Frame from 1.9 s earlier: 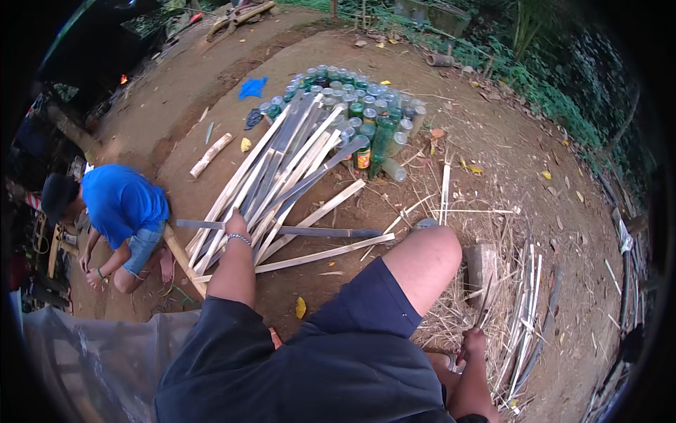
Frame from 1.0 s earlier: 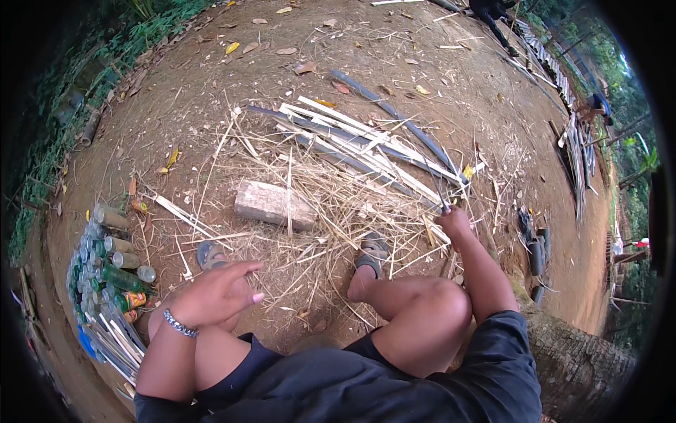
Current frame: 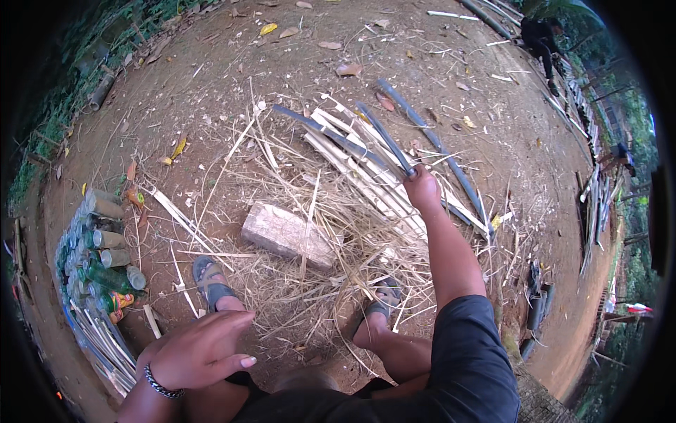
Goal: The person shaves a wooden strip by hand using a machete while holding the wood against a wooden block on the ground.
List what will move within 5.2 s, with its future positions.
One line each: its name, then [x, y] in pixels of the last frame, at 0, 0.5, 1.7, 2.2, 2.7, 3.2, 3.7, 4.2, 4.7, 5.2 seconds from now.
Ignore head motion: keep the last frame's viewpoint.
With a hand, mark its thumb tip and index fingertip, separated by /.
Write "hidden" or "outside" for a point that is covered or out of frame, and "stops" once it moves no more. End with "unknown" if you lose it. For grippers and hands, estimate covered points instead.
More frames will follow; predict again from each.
machete with reddish handle: [393, 147] hidden [441, 272] [460, 287] [404, 288] [317, 332] stops
bamboo strip with pale face and dark back: [414, 178] [624, 203] [105, 406] hidden outside [74, 348] [72, 350] [71, 349] [71, 346] [70, 344]
left hand: [252, 365]/[247, 317] [312, 387]/[310, 341] unknown
right hand: [410, 177]/[414, 173] [632, 169]/[632, 177] [427, 268]/[420, 267] [429, 292]/[429, 298] [374, 320]/[385, 319] [346, 371]/[358, 351] [342, 366]/[352, 344] [343, 368]/[352, 345] stops

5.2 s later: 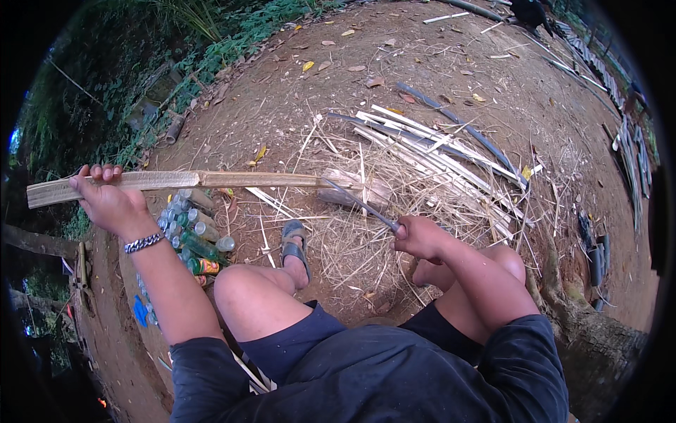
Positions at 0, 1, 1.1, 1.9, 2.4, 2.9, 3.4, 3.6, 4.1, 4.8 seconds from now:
machete with reddish handle: [371, 209] [369, 211] [369, 211] [369, 216] [320, 186] [361, 194] [320, 197] [335, 190] [353, 191] [313, 184]
bamboo strip with pale face and dark back: [199, 179] [200, 177] [200, 178] [207, 179] [229, 165] [231, 161] [212, 169] [209, 181] [220, 182] [221, 183]
left hand: [73, 181]/[88, 167] [72, 179]/[88, 164] [73, 179]/[87, 166] [67, 185]/[85, 172] [56, 161]/[82, 145] [68, 152]/[91, 139] [66, 165]/[84, 153] [63, 188]/[80, 174] [63, 199]/[79, 183] [57, 196]/[74, 178]
right hand: [395, 247]/[403, 234] [395, 248]/[401, 234] [395, 248]/[402, 234] [387, 252]/[400, 244] [333, 232]/[346, 223] [371, 223]/[377, 218] [340, 230]/[343, 221] [348, 230]/[352, 223] [361, 222]/[365, 220] [342, 226]/[343, 218]

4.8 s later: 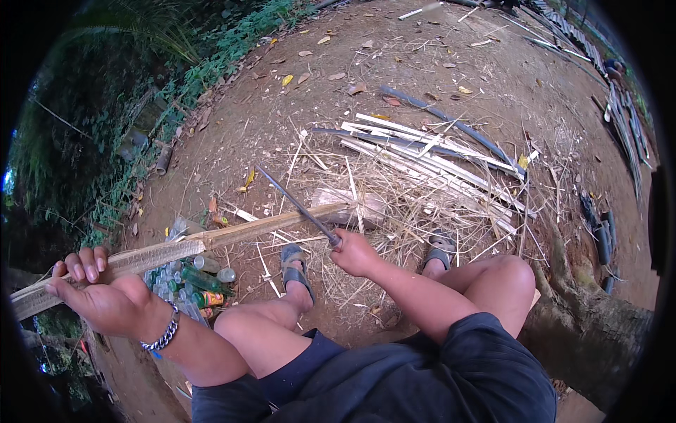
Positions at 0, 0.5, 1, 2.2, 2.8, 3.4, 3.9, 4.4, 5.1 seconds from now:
machete with reddish handle: [304, 211] [341, 209] [375, 222] [338, 214] [379, 224] [332, 232] [270, 263] [314, 235] [275, 240]
bamboo strip with pale face and dark back: [201, 242] [199, 248] [210, 246] [208, 256] [195, 239] [218, 294] [227, 320] [225, 305] [210, 280]
left hand: [51, 284]/[61, 264] [58, 293]/[66, 275] [63, 289]/[73, 270] [68, 314]/[77, 292] [60, 290]/[63, 241] [87, 372]/[103, 348] [113, 412]/[131, 390] [104, 398]/[123, 381] [77, 346]/[98, 341]
right hand: [339, 251]/[339, 242] [358, 241]/[360, 240] [382, 256]/[386, 259] [355, 248]/[357, 239] [379, 248]/[386, 249] [354, 266]/[357, 257] [316, 297]/[318, 286] [346, 269]/[350, 265] [323, 256]/[324, 249]

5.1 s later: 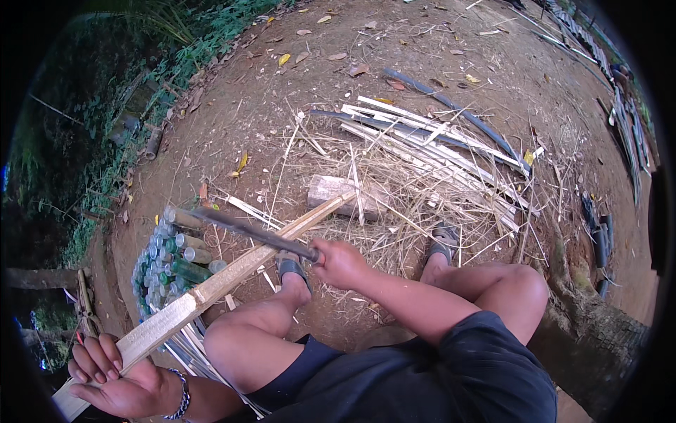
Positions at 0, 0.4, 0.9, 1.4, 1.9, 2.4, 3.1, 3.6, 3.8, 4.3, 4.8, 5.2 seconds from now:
machete with reddish handle: [270, 239] [295, 227] [353, 209] [355, 210] [258, 251] [361, 209] [373, 206] [336, 206] [254, 248] [245, 260] [302, 236] [339, 213]
bamboo strip with pale face and dark back: [201, 297] [195, 296] [194, 287] [190, 284] [202, 296] [207, 286] [196, 284] [194, 288] [195, 299] [215, 317] [208, 309] [204, 296]
left hand: [73, 384]/[91, 377] [69, 381]/[89, 374] [64, 364]/[82, 358] [61, 364]/[76, 352] outside/[95, 382] unknown
right hand: [323, 257]/[323, 249] [337, 251]/[342, 246] [364, 228]/[366, 225] [364, 231]/[368, 232] [314, 273]/[313, 261] [370, 238]/[372, 236] [388, 231]/[391, 231] [353, 243]/[358, 241] [304, 289]/[304, 278] [305, 298]/[304, 282] [342, 272]/[343, 262] [362, 247]/[364, 240]

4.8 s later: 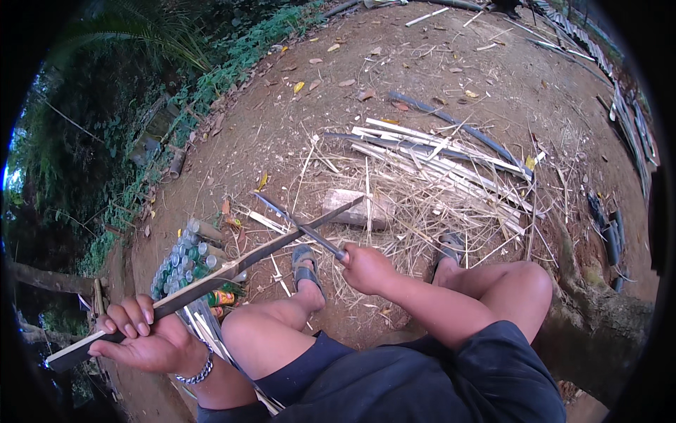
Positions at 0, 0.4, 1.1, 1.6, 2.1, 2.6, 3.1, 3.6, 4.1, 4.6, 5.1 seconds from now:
machete with reddish handle: [312, 234] [346, 217] [355, 218] [320, 230] [312, 221] [307, 223] [323, 221] [346, 212] [375, 210] [298, 230] [302, 223]
bamboo strip with pale face and dark back: [229, 271] [227, 261] [207, 256] [212, 270] [214, 264] [218, 269] [218, 262] [209, 258] [210, 254] [214, 271] [212, 272]
left hand: [92, 352]/[113, 327] [81, 341]/[100, 316] [73, 295]/[92, 286] [84, 328]/[103, 316] [84, 325]/[101, 309] [91, 347]/[110, 329] [84, 331]/[102, 321] [75, 309]/[94, 301] [83, 312]/[89, 273] [108, 350]/[113, 319] [101, 347]/[114, 327]
right hand: [348, 264]/[348, 257] [367, 246]/[369, 242] [368, 242]/[370, 240] [354, 250]/[354, 245] [340, 247]/[346, 244] [343, 244]/[344, 239] [356, 245]/[356, 241] [372, 233]/[374, 232] [386, 227]/[391, 229] [326, 269]/[329, 261] [329, 257]/[332, 250]

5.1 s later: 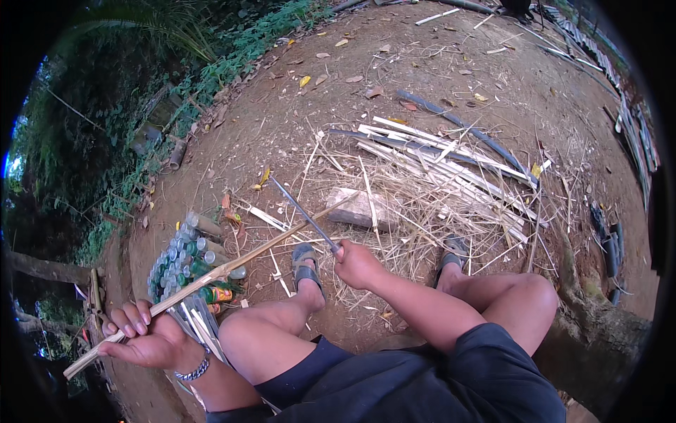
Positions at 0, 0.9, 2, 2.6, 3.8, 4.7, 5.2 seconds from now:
machete with reddish handle: [312, 222] [306, 227] [364, 209] [281, 235] [365, 210] [329, 231] [364, 227]
bamboo strip with pale face and dark back: [218, 273] [219, 265] [207, 269] [211, 264] [207, 272] [229, 293] [231, 292]
left hand: [99, 349]/[113, 328] [90, 332]/[109, 318] [88, 315]/[105, 307] [93, 320]/[107, 308] [94, 317]/[103, 299] [106, 367]/[126, 349] [100, 366]/[123, 353]
right hand: [338, 259]/[341, 252] [347, 257]/[348, 252] [383, 231]/[384, 226] [331, 255]/[331, 245] [374, 235]/[378, 233] [354, 265]/[357, 261] [377, 259]/[379, 254]

